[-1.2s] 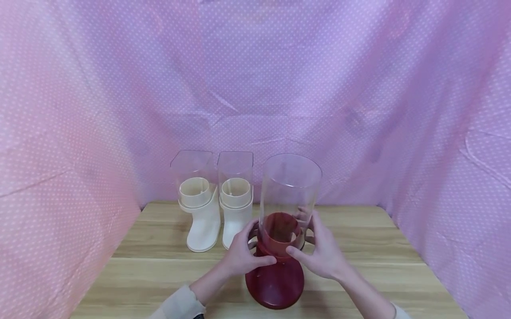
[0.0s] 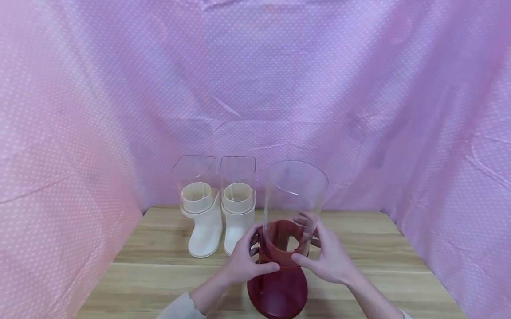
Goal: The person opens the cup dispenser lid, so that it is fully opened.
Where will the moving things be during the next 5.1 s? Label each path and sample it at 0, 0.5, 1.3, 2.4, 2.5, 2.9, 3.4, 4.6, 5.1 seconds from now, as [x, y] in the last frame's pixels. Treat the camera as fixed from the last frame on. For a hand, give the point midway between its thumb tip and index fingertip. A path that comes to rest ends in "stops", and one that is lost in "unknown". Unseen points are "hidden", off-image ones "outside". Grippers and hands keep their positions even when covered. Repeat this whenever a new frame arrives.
clear round dispenser lid: [291, 210] [292, 210] [289, 209] [288, 209] [288, 209] [288, 209] [290, 210] [293, 210] [323, 180]
left hand: [273, 245] [272, 245] [271, 244] [274, 248] [275, 248] [276, 250] [277, 249] [277, 255] [276, 250]
right hand: [293, 236] [297, 237] [292, 233] [292, 229] [294, 226] [289, 222] [292, 185] [297, 189] [341, 150]

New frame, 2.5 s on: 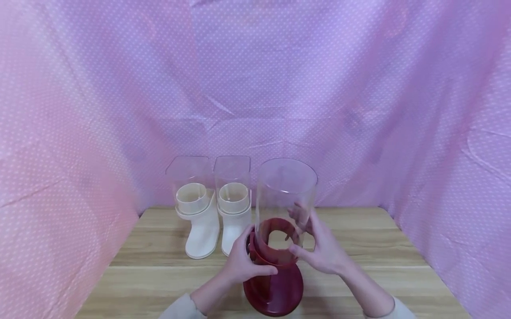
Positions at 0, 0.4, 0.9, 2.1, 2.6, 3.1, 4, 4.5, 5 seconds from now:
clear round dispenser lid: [283, 208] [283, 209] [284, 210] [286, 210] [316, 179] [334, 160] [337, 192] [333, 210] [331, 217]
right hand: [289, 225] [285, 222] [285, 184] [290, 188] [334, 148] [348, 144] [343, 177] [340, 191] [337, 199]

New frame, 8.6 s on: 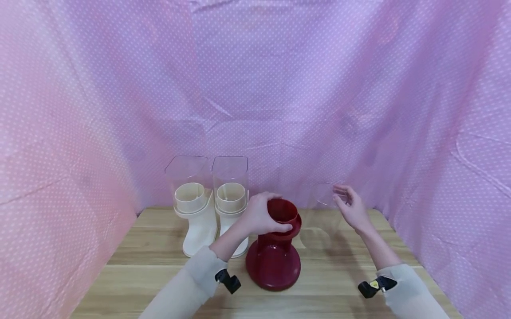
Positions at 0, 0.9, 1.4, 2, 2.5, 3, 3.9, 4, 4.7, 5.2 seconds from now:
dark red cup dispenser base: [275, 245] [280, 226] [267, 210] stops
cream cup dispenser base: [232, 219] [232, 219] [232, 219] [232, 219] [232, 219] [232, 229] [264, 256] [267, 259] [267, 262] [264, 262]
clear squarish dispenser lid: [230, 182] [230, 182] [230, 182] [230, 182] [231, 181] [238, 185] [268, 210] [271, 213] [274, 222] [272, 222]
left hand: [285, 212] [287, 195] [262, 173] [227, 170] [221, 176] [228, 180] [252, 209] [255, 211] [257, 223] [246, 212]
right hand: [334, 192] [334, 193] [336, 181] [279, 177] [246, 181] [251, 185] [286, 208] [288, 210] [291, 222] [293, 210]

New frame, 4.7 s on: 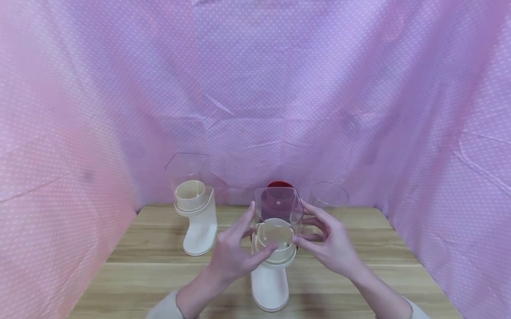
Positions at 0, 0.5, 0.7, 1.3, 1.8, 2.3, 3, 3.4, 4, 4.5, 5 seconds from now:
left hand: [263, 225] [250, 213] [250, 216] [249, 220] [256, 232] [259, 227] [261, 229] [259, 228] [259, 231] [261, 247] [263, 251]
right hand: [296, 223] [298, 211] [297, 207] [295, 209] [289, 204] [295, 211] [289, 211] [293, 213] [287, 208] [257, 197] [248, 212]

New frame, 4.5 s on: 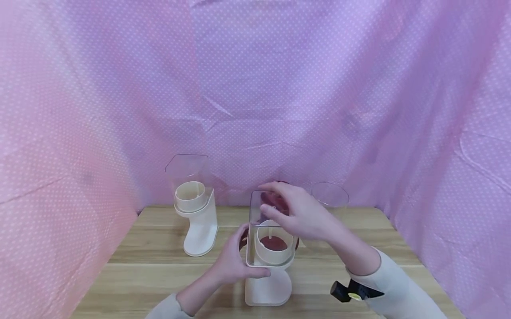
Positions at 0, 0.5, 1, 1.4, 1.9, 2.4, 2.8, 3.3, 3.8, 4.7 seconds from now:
cream cup dispenser base: [270, 265] [271, 267] [271, 265] [271, 264] [269, 265] [269, 265] [270, 267] [270, 268] [269, 266] [256, 265]
clear squarish dispenser lid: [275, 226] [276, 227] [276, 226] [276, 223] [274, 226] [274, 225] [277, 223] [277, 225] [285, 211] [331, 200]
left hand: [264, 250] [266, 254] [265, 254] [265, 252] [264, 252] [263, 253] [264, 255] [264, 255] [262, 254] [258, 237]
right hand: [258, 199] [250, 216] [253, 218] [254, 215] [251, 220] [250, 216] [254, 211] [255, 215] [278, 188] [330, 178]

